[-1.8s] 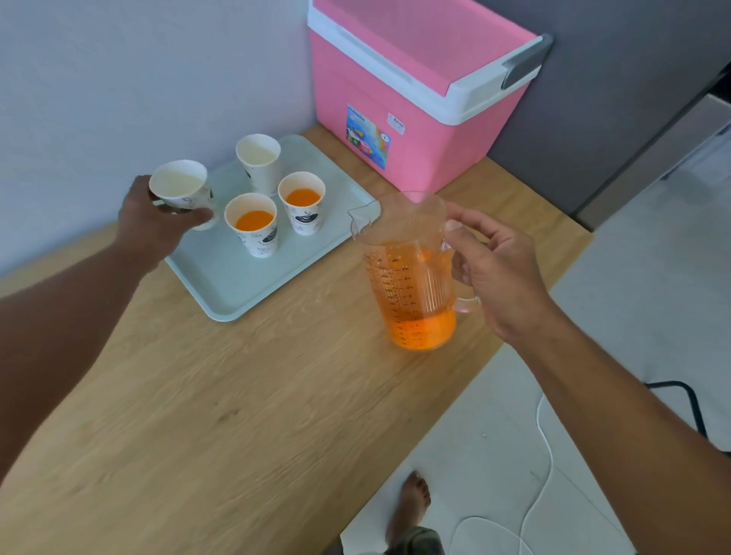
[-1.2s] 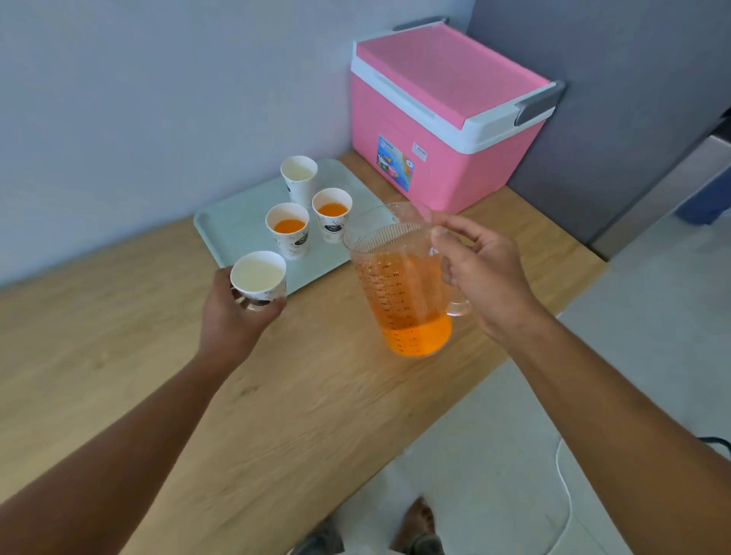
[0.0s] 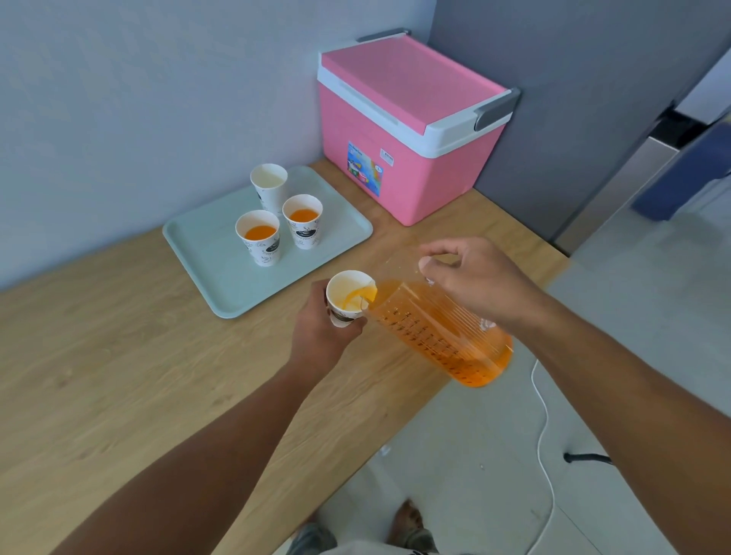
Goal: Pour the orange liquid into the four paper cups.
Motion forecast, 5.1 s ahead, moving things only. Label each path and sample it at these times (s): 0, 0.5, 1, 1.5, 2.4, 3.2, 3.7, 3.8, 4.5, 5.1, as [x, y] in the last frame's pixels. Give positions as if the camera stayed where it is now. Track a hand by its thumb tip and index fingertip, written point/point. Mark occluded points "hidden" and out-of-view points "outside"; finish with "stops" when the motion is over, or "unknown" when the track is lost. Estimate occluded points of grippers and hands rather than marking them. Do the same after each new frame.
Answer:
clear measuring jug: [440, 320] [445, 323] [438, 325] [432, 324] [399, 330] [369, 298] [359, 278] [358, 273] [363, 254] [357, 239]
white printed paper cup: [349, 299] [355, 302] [352, 305] [347, 303] [330, 286] [187, 288] [189, 222] [198, 217] [231, 204] [235, 203]
left hand: [367, 322]/[339, 284] [372, 327]/[343, 287] [369, 330]/[343, 292] [364, 327]/[336, 292] [351, 303]/[317, 275] [217, 302]/[174, 283] [217, 238]/[177, 222] [224, 233]/[185, 217] [248, 221]/[221, 202] [206, 154]/[206, 134]
right hand: [423, 255]/[417, 241] [424, 259]/[417, 244] [414, 260]/[409, 244] [409, 259]/[404, 243] [421, 268]/[417, 254] [389, 247]/[389, 225] [386, 236]/[383, 219] [386, 232]/[383, 216] [394, 218]/[390, 204] [390, 203]/[385, 189]

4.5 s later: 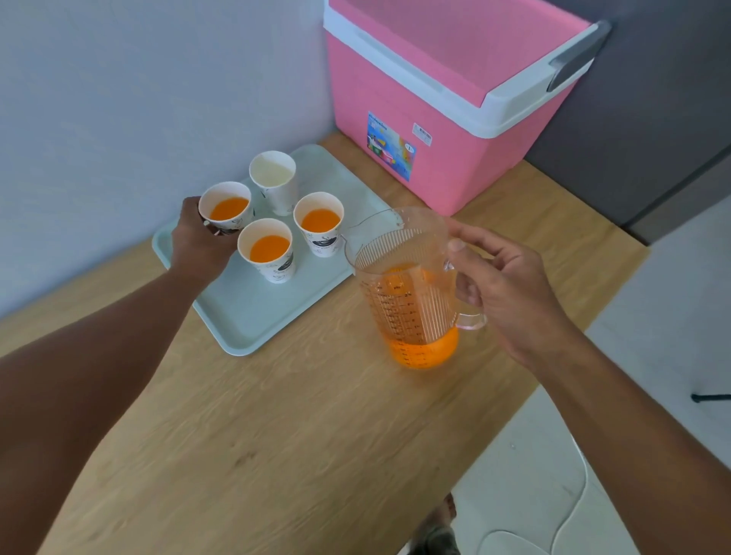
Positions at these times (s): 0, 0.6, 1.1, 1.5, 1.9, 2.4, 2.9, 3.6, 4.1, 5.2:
clear measuring jug: [408, 291] [402, 276] [407, 268] [403, 268] [406, 284] [409, 334] [441, 389] [472, 410] [478, 409] [534, 430]
white printed paper cup: [275, 181] [275, 181] [279, 177] [221, 110] [93, 270] [293, 371] [324, 356] [338, 373] [345, 371] [374, 371]
left hand: [252, 231]/[216, 208] [188, 150]/[186, 119] [283, 201]/[271, 144] [237, 142]/[217, 77] [134, 296]/[59, 237] [323, 393]/[275, 337] [356, 378]/[302, 320] [369, 394]/[316, 337] [373, 392]/[323, 336] [407, 394]/[358, 335]
right hand: [452, 242]/[444, 219] [449, 226]/[439, 203] [453, 219]/[443, 197] [449, 220]/[437, 196] [453, 233]/[440, 206] [449, 268]/[438, 234] [443, 304]/[428, 281] [430, 314]/[408, 292] [425, 317]/[408, 293] [487, 335]/[459, 320]

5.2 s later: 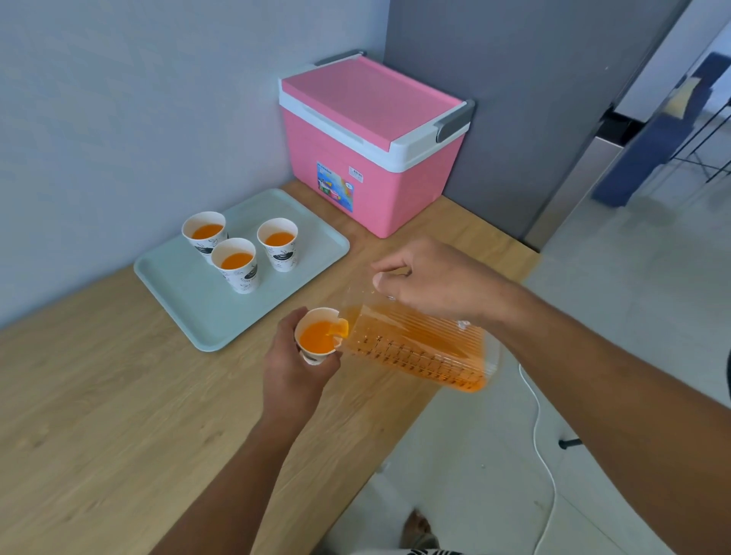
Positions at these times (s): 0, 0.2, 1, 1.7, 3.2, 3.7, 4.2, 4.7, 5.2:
clear measuring jug: [419, 338] [421, 339] [396, 332] [368, 305] [354, 283] [354, 289] [352, 291] [358, 290] [361, 283]
white printed paper cup: [320, 335] [324, 337] [310, 304] [267, 266] [247, 203] [252, 213] stops
left hand: [347, 353]/[307, 310] [349, 354]/[311, 311] [335, 315]/[295, 279] [289, 266]/[250, 238] [263, 200]/[231, 179] [269, 216]/[240, 195] [267, 219]/[234, 192] [222, 203]/[192, 178] [362, 356]/[317, 310]
right hand: [380, 273]/[367, 273] [378, 275]/[364, 268] [394, 257]/[381, 249] [386, 243]/[376, 228] [381, 236]/[374, 212] [381, 243]/[376, 220] [381, 245]/[376, 224] [390, 246]/[385, 223] [400, 252]/[404, 223]

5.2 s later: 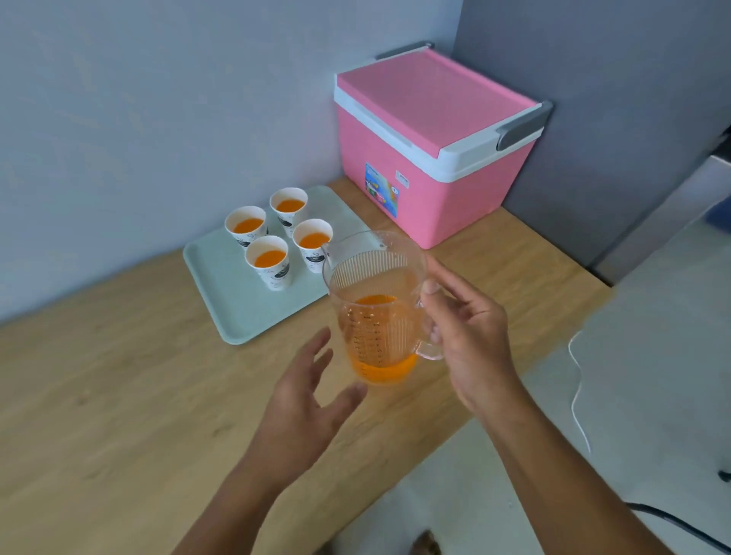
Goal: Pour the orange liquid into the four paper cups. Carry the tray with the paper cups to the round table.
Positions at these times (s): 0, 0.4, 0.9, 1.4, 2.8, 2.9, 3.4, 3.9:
clear measuring jug: [377, 307] [408, 321] [488, 300] [546, 234] [516, 211] [510, 206] stops
left hand: [365, 388]/[330, 327] [413, 410]/[365, 353] [478, 379]/[438, 329] [518, 309]/[491, 266] [481, 268]/[469, 258] [458, 285]/[449, 274] [292, 373]/[270, 354] [252, 314]/[206, 276]
right hand: [421, 282]/[428, 251] [460, 302]/[466, 264] [549, 292]/[541, 254] [605, 213]/[589, 195] [564, 200]/[564, 183] [578, 213]/[578, 202] [447, 335]/[443, 318] [357, 264]/[351, 222]

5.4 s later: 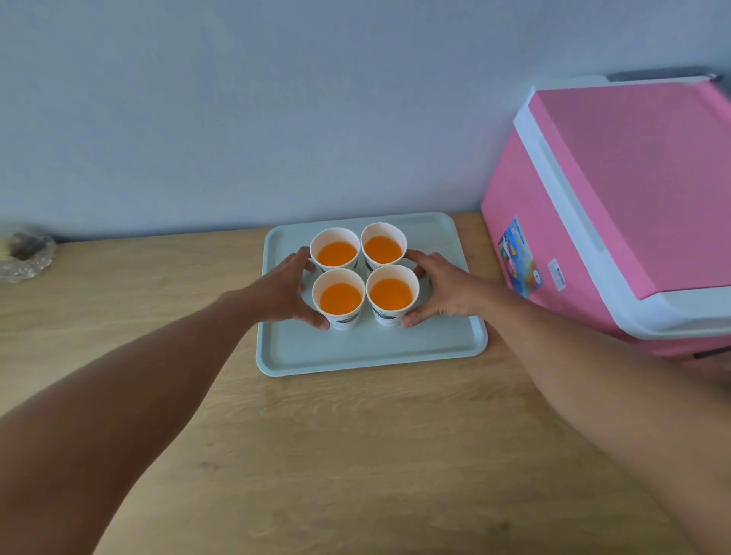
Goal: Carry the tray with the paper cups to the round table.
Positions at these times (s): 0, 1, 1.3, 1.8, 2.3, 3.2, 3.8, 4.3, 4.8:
white printed paper cup: [336, 252] [335, 250] [335, 250] [334, 249] [330, 254] [299, 308] [303, 392] [439, 500] outside
white printed paper cup: [383, 247] [383, 245] [383, 245] [383, 245] [379, 249] [356, 301] [371, 396] [515, 529] outside
white printed paper cup: [339, 299] [341, 295] [341, 295] [340, 294] [334, 300] [304, 361] [297, 450] [407, 551] outside
white printed paper cup: [392, 295] [392, 291] [392, 291] [391, 291] [386, 295] [363, 356] [367, 459] outside outside
pale green plastic tray: [369, 295] [369, 295] [369, 295] [366, 296] [364, 302] [340, 363] [337, 471] outside outside
left hand: [336, 331]/[328, 256] [271, 331]/[257, 294] [267, 330]/[259, 312] [266, 331]/[267, 312] [263, 338]/[261, 313] [223, 404]/[221, 373] [202, 475]/[210, 436] [301, 520]/[317, 500] outside
right hand: [400, 328]/[396, 252] [456, 312]/[463, 281] [468, 322]/[471, 300] [469, 315]/[475, 281] [470, 323]/[463, 284] [462, 390]/[441, 345] [475, 534]/[472, 474] outside outside

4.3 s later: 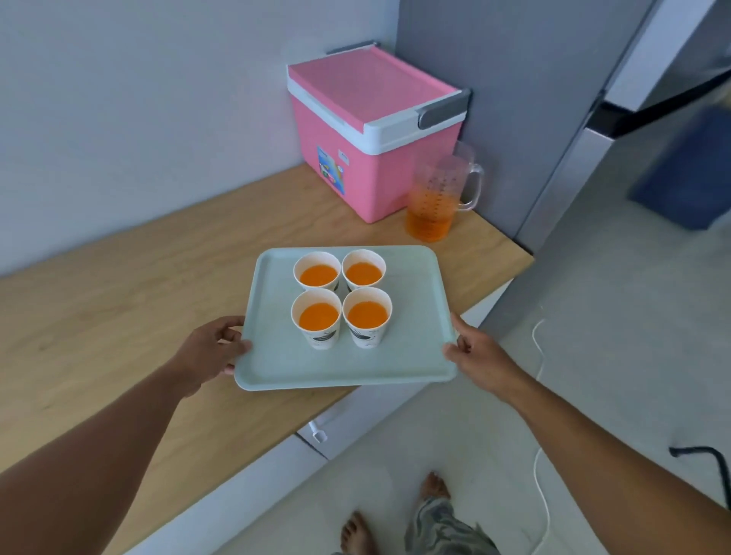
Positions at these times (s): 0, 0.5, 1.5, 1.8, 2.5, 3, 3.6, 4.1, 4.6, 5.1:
white printed paper cup: [318, 272] [463, 278] outside outside outside outside outside outside outside outside
white printed paper cup: [364, 271] [510, 293] outside outside outside outside outside outside outside outside
white printed paper cup: [318, 317] [446, 322] outside outside outside outside outside outside stops
white printed paper cup: [368, 316] [496, 339] outside outside outside outside outside outside outside outside
pale green plastic tray: [347, 317] [474, 331] outside outside outside outside outside outside stops
left hand: [249, 346]/[253, 325] [369, 324]/[381, 305] [730, 455]/outside outside outside outside outside outside outside outside
right hand: [447, 344]/[438, 305] [572, 399]/[583, 354] outside outside outside outside outside outside outside outside

